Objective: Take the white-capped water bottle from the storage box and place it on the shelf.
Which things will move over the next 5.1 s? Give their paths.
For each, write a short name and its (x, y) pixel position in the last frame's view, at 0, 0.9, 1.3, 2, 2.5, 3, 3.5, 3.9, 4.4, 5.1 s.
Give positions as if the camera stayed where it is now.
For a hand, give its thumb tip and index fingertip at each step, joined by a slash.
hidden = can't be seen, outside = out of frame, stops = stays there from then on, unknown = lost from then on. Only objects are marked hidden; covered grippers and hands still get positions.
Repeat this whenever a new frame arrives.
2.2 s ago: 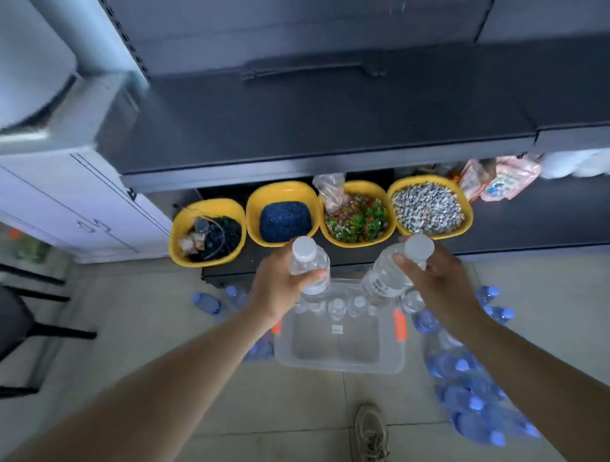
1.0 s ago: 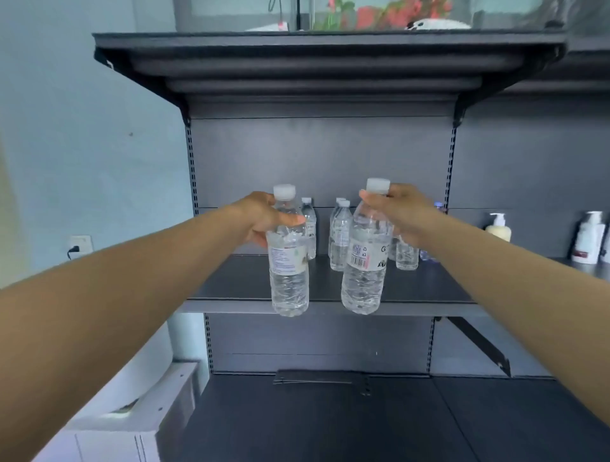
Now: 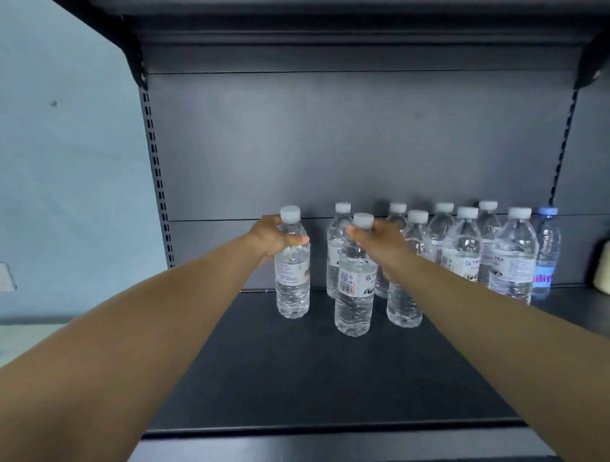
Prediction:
white-capped clear water bottle: (292, 264) (300, 254) stops
white-capped clear water bottle: (356, 277) (360, 279) (359, 278) (370, 277) stops
left hand: (312, 240)/(298, 230) (309, 228)/(304, 222) (311, 229)/(300, 223) (318, 331)/(309, 268) outside outside outside outside outside outside
right hand: (345, 226)/(346, 227) (340, 227)/(341, 225) (342, 225)/(347, 223) (422, 330)/(413, 255) outside outside outside outside outside outside

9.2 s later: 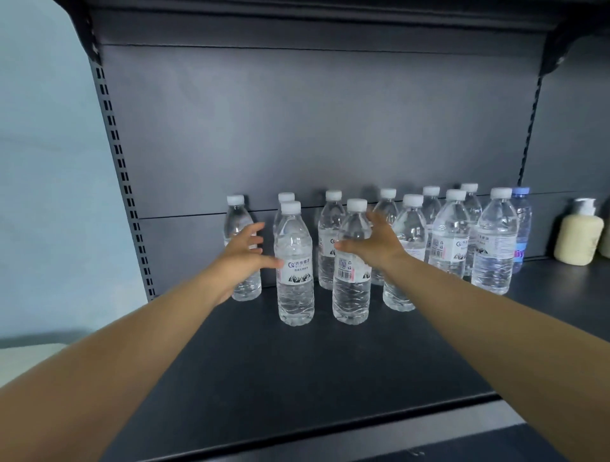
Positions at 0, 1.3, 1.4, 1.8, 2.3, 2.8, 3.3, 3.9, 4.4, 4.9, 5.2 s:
left hand: (282, 263)/(266, 224) (347, 313)/(316, 248) (362, 338)/(331, 263) outside/(429, 399) outside outside outside outside outside outside outside
right hand: (336, 242)/(360, 212) (421, 277)/(415, 217) (453, 299)/(439, 230) outside/(568, 375) outside outside outside outside outside outside outside

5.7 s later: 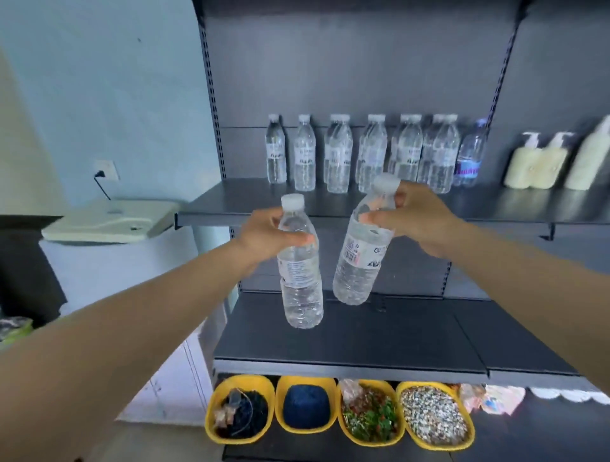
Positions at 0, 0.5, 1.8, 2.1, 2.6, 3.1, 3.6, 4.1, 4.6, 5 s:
white-capped clear water bottle: (299, 264) (261, 167) (258, 164) (258, 164) (255, 162) (247, 164) stops
white-capped clear water bottle: (365, 242) (318, 147) (283, 166) (283, 167) (282, 165) (273, 165) stops
left hand: (312, 240)/(306, 227) (273, 129)/(264, 120) (253, 139)/(250, 132) (252, 138)/(247, 128) (245, 135)/(241, 124) (254, 150)/(251, 120) (311, 239)/(302, 208) (328, 387)/(316, 355) outside/(315, 461) outside
right hand: (362, 221)/(363, 209) (305, 114)/(309, 102) (262, 136)/(271, 127) (260, 137)/(272, 126) (261, 137)/(275, 127) (308, 141)/(314, 116) (379, 228)/(387, 195) (398, 374)/(403, 342) (431, 458)/(440, 433) outside

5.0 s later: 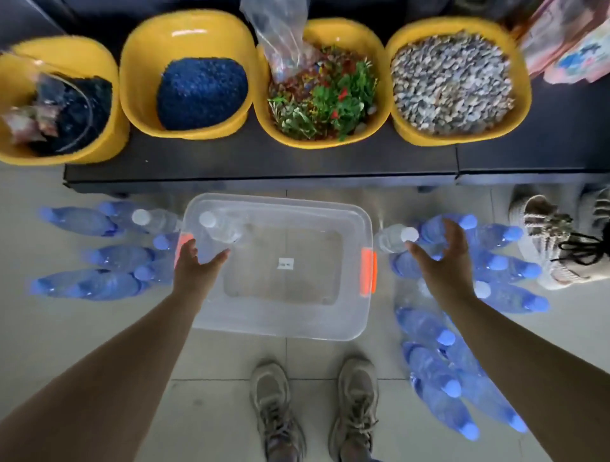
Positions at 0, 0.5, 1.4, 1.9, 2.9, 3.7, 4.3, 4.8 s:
white-capped clear water bottle: (219, 227) (224, 225) (236, 236) (102, 158) hidden hidden hidden hidden
white-capped clear water bottle: (395, 238) (397, 238) (409, 223) (567, 110) hidden hidden hidden hidden
left hand: (228, 251)/(198, 240) (230, 220)/(216, 222) (251, 229)/(226, 219) (124, 140)/(84, 113) unknown
right hand: (406, 242)/(440, 221) (394, 233)/(415, 225) (407, 219)/(416, 208) outside unknown

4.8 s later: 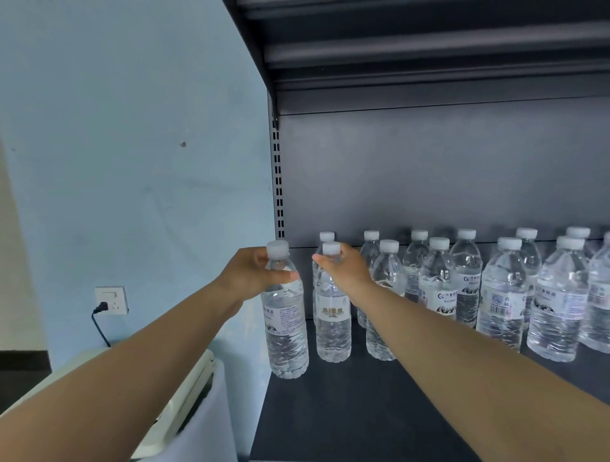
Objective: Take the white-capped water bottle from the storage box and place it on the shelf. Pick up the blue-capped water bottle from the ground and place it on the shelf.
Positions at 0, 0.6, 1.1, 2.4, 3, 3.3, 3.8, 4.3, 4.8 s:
white-capped clear water bottle: (284, 311) (349, 336) (362, 344) (488, 460) hidden hidden hidden hidden hidden
white-capped clear water bottle: (333, 304) (318, 271) (318, 271) (318, 271) hidden hidden hidden hidden hidden
left hand: (298, 275)/(294, 267) (363, 295)/(355, 278) (364, 303)/(360, 288) outside outside unknown
right hand: (314, 255)/(321, 255) (388, 228)/(392, 205) (523, 270)/(512, 214) outside unknown

